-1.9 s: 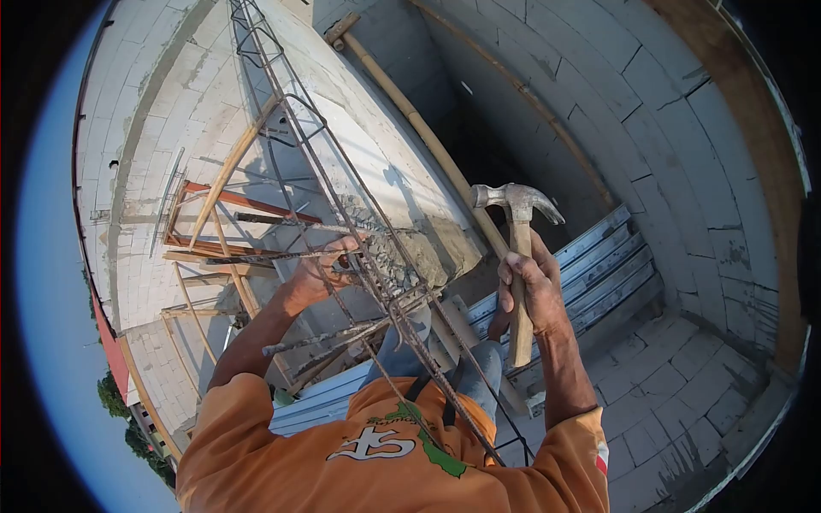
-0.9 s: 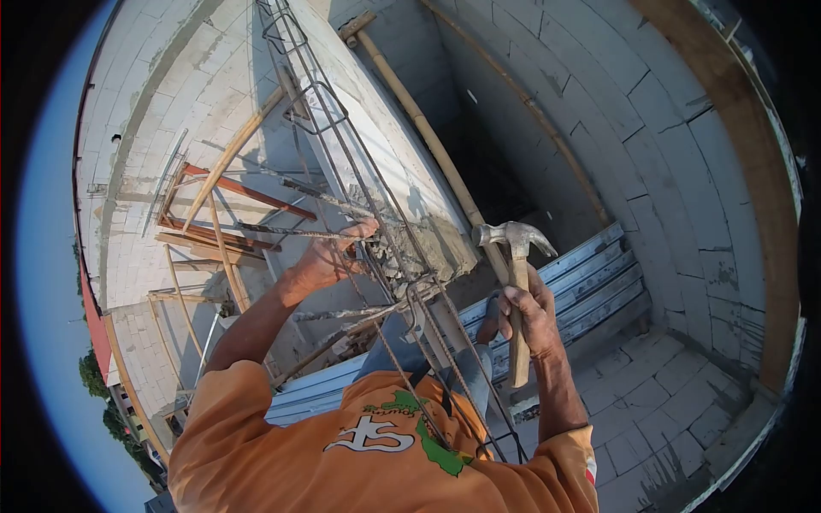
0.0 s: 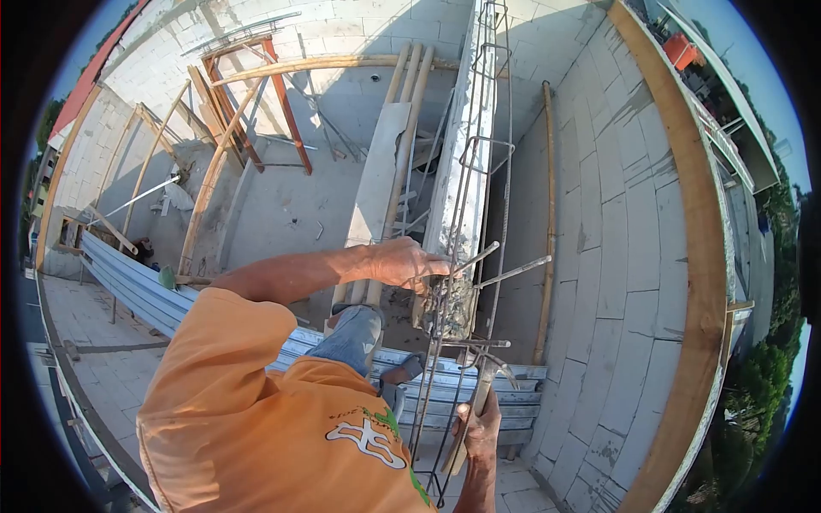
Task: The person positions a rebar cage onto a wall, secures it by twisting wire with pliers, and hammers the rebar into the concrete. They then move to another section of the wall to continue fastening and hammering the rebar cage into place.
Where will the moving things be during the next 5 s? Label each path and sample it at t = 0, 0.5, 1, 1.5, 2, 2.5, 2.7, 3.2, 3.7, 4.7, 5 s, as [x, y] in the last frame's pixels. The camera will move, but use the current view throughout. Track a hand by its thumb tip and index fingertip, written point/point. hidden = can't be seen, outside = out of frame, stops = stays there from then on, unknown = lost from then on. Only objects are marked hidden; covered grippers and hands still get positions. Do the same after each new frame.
claw hammer with wooden handle: [478, 398] [469, 400] [466, 399] [468, 401] [473, 407] [470, 421] [474, 421] [470, 421] [492, 415] [294, 296] [315, 275]
left hand: [419, 284]/[451, 268] [422, 279]/[449, 262] [426, 288]/[451, 252] [405, 271]/[420, 237] [429, 267]/[478, 258] [431, 260]/[468, 246] [427, 256]/[468, 248] [435, 247]/[494, 258] [436, 246]/[487, 252] [439, 248]/[483, 268] [442, 251]/[483, 266]
right hand: [458, 399]/[474, 380] [451, 395]/[465, 391] [450, 394]/[460, 396] [452, 395]/[466, 397] [456, 396]/[471, 405] [454, 395]/[475, 411] [458, 398]/[476, 416] [457, 399]/[472, 415] [474, 406]/[495, 415] [306, 307]/[307, 304] [327, 291]/[328, 286]

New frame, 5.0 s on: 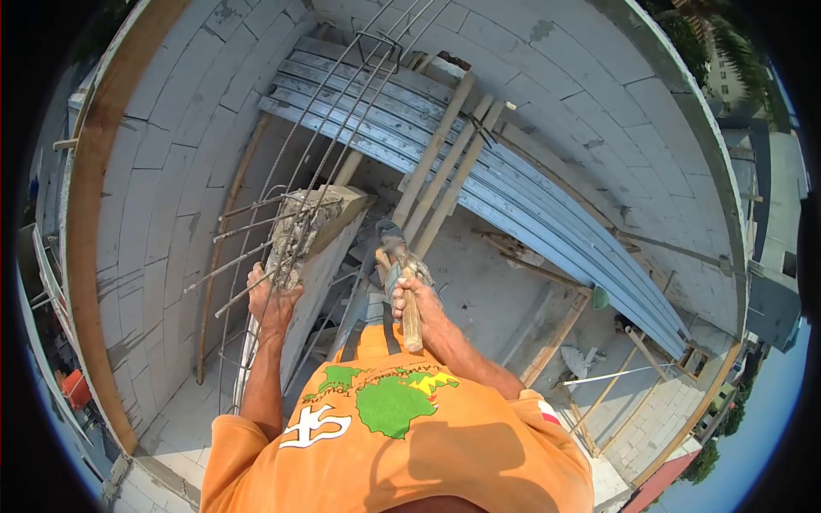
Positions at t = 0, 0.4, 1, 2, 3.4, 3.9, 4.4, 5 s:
claw hammer with wooden handle: [409, 295] [393, 280] [363, 310] [376, 296] [370, 264] [384, 253] [402, 242] [350, 272]
right hand: [403, 278]/[402, 281] [383, 267]/[383, 271] [352, 298]/[352, 299] [370, 284]/[372, 280] [356, 261]/[361, 259] [373, 251]/[380, 248] [389, 230]/[397, 229] [337, 276]/[345, 271]

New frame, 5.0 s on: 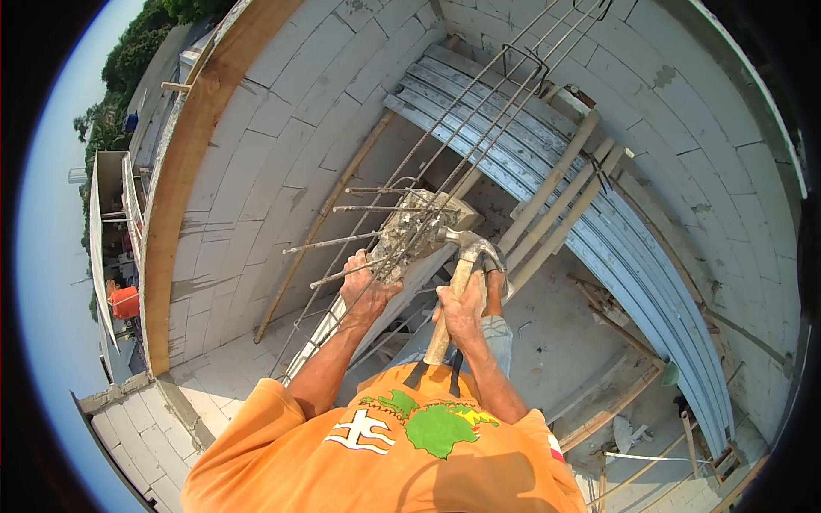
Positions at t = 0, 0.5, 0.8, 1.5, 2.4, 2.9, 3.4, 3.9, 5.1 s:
claw hammer with wooden handle: [458, 285] [453, 292] [469, 286] [470, 298] [492, 250] [465, 261] [459, 254] [513, 265] [646, 229]
right hand: [444, 285]/[453, 282] [440, 294]/[446, 286] [459, 278]/[472, 270] [452, 299]/[466, 288] [468, 249]/[488, 248] [461, 257]/[477, 244] [457, 255]/[471, 238] [497, 277]/[509, 265] [633, 213]/[640, 217]

